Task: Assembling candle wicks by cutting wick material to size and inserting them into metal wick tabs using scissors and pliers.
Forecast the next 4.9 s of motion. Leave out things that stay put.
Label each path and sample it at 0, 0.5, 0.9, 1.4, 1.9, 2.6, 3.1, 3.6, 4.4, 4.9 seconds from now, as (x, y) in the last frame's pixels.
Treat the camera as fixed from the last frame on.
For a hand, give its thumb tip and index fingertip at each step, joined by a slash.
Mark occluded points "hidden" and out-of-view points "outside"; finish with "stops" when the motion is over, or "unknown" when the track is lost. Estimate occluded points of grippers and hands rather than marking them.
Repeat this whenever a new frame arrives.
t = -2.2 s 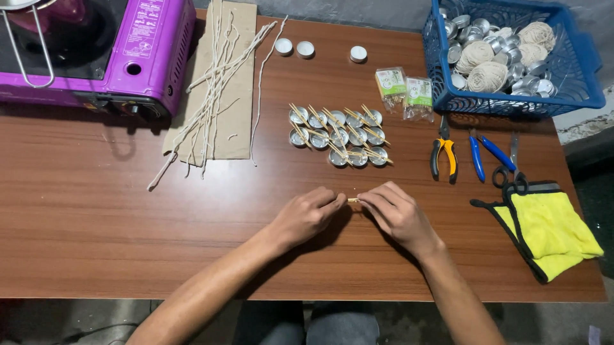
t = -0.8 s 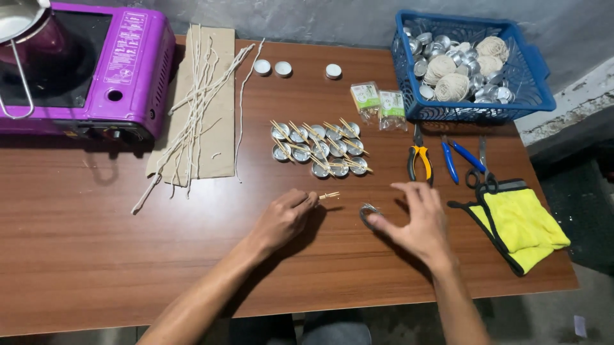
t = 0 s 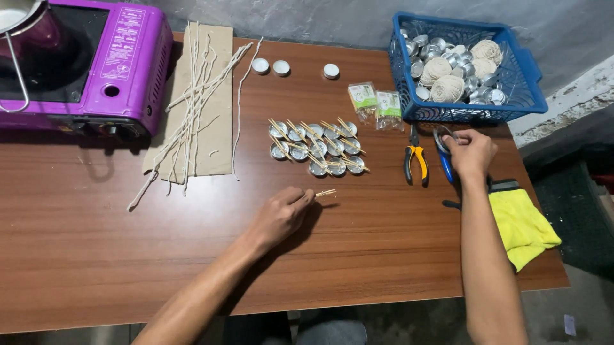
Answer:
toothpick pair with wick: (323, 194) (323, 195) (323, 195) (333, 204) (333, 204) (333, 204) (323, 184) (320, 182) (316, 182) (319, 194)
yellow and black needle-nose pliers: (414, 152) (414, 151) (416, 178) (367, 244) (350, 240) (348, 234) (342, 208) (340, 206) (334, 209) (370, 179)
left hand: (309, 203)/(311, 203) (308, 205)/(311, 204) (312, 206)/(314, 205) (316, 211)/(320, 205) (318, 212)/(319, 207) (313, 210)/(321, 206) (316, 189)/(321, 187) (309, 184)/(315, 201) (308, 187)/(310, 207) (309, 193)/(301, 212)
right hand: (446, 141)/(455, 135) (402, 162)/(422, 163) (430, 185)/(427, 194) (384, 257)/(359, 261) (364, 252)/(350, 263) (360, 245)/(340, 243) (351, 211)/(343, 229) (350, 209)/(341, 227) (347, 210)/(343, 229) (383, 184)/(382, 199)

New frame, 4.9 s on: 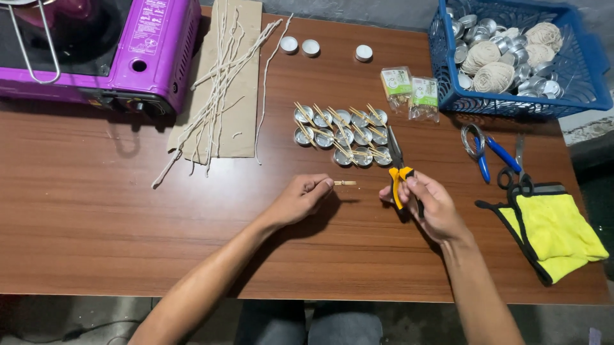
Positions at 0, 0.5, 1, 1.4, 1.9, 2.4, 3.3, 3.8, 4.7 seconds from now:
toothpick pair with wick: (342, 183) (342, 186) (343, 188) (344, 190) (344, 191) (343, 192) (344, 193) (349, 198) (340, 185)
yellow and black needle-nose pliers: (400, 172) (401, 181) (389, 192) (388, 194) (389, 195) (389, 196) (390, 198) (388, 198) (467, 171)
left hand: (330, 182)/(321, 201) (330, 184)/(320, 202) (331, 186)/(321, 204) (331, 188)/(323, 206) (334, 190)/(324, 208) (333, 190)/(324, 208) (334, 191)/(326, 208) (340, 196)/(331, 211) (330, 185)/(317, 203)
right hand: (411, 178)/(408, 194) (394, 197)/(412, 196) (383, 208)/(403, 209) (383, 209)/(403, 211) (385, 210)/(405, 212) (384, 211)/(405, 213) (386, 211)/(405, 213) (389, 209)/(411, 209) (474, 189)/(469, 200)

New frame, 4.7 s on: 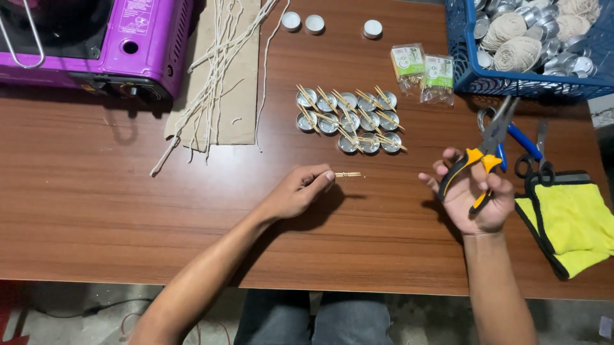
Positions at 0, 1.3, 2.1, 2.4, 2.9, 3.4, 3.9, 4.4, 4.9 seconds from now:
toothpick pair with wick: (343, 174) (346, 178) (350, 184) stops
yellow and black needle-nose pliers: (482, 160) (408, 182) (401, 186) stops
left hand: (332, 174)/(319, 192) (333, 177)/(324, 194) (337, 182)/(329, 200) (339, 183)/(329, 200) (339, 182)/(328, 200) (339, 183)/(329, 201) (339, 182)/(327, 200) (339, 185)/(330, 200) (341, 186)/(332, 201)
right hand: (489, 180)/(482, 191) (399, 194)/(416, 192) (393, 194)/(412, 197) (395, 195)/(413, 197) (397, 194)/(415, 198) (397, 195)/(418, 201) (394, 194)/(419, 200) stops

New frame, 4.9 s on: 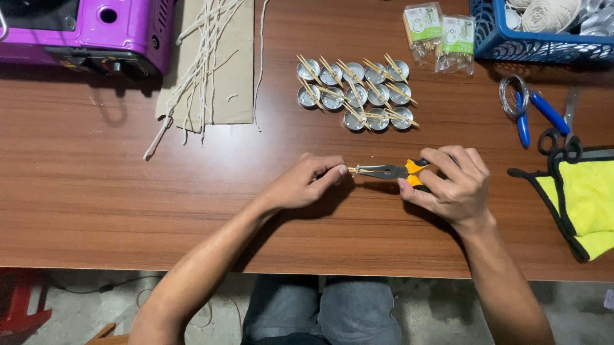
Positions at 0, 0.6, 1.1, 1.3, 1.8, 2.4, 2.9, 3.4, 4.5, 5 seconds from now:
toothpick pair with wick: (356, 171) (360, 167) (373, 177) (371, 179) (372, 177) (372, 175) (352, 145) (342, 138) (351, 142) (356, 148)
yellow and black needle-nose pliers: (413, 172) (421, 166) (417, 151) (401, 160) (404, 154) (402, 151) (402, 148) (381, 167) (375, 171) (379, 175)
left hand: (345, 168)/(336, 185) (347, 166)/(345, 180) (357, 179)/(350, 190) (360, 182)/(353, 193) (363, 180)/(361, 196) (362, 176)/(361, 190) (340, 151)/(348, 162) (331, 147)/(342, 157) (350, 149)/(357, 160) (353, 154)/(360, 167)
right hand: (398, 179)/(427, 183) (413, 169)/(438, 178) (393, 184)/(408, 175) (377, 181)/(381, 174) (376, 178)/(405, 183) (381, 177)/(415, 179) (419, 148)/(402, 175) (388, 169)/(364, 192) (387, 173)/(377, 196) (388, 173)/(379, 197)

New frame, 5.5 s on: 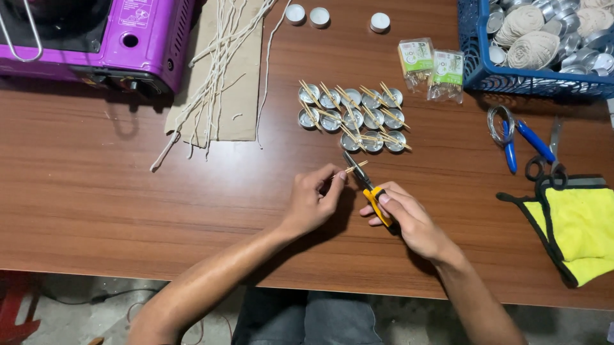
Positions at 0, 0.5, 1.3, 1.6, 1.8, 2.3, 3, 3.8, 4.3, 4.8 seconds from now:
toothpick pair with wick: (352, 168) (352, 170) (352, 173) (350, 172) (352, 173) (350, 173) (343, 169) (330, 149) (329, 147) (327, 144)
yellow and black needle-nose pliers: (372, 195) (372, 195) (373, 196) (371, 195) (371, 196) (397, 176) (465, 149) stops
left hand: (349, 174)/(353, 183) (351, 175)/(354, 185) (351, 178)/(353, 189) (347, 176)/(347, 189) (347, 179)/(347, 189) (342, 179)/(345, 187) (337, 175)/(336, 189) (322, 156)/(315, 174) (321, 152)/(324, 167) (318, 151)/(313, 172)
right hand: (382, 195)/(364, 208) (379, 195)/(370, 218) (379, 196)/(369, 220) (381, 194)/(360, 203) (384, 195)/(363, 206) (409, 184)/(387, 190) (454, 155)/(469, 157) (530, 52)/(533, 48) (490, 18)/outside (517, 25)/(514, 25)

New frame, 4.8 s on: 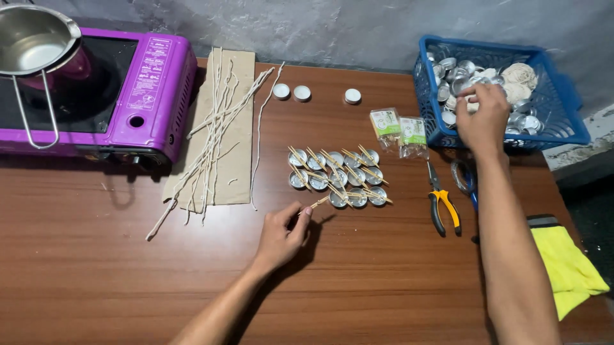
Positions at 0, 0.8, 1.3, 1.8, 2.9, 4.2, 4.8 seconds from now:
toothpick pair with wick: (318, 203) (325, 216) (336, 234) (346, 223) (342, 236) (340, 234) (341, 230)
empty aluminium tealight cup: (470, 87) (347, 225) stops
left hand: (310, 210)/(306, 229) (314, 220)/(308, 236) (327, 237)/(318, 247) (322, 227)/(319, 228) (321, 228)/(319, 229) (328, 239)/(323, 234) (329, 233)/(329, 233)
right hand: (462, 99)/(460, 99) (352, 236)/(352, 225) (347, 233)/(342, 229) (362, 226)/(359, 221) (361, 239)/(358, 230) (353, 234)/(351, 230) (356, 233)/(352, 231)

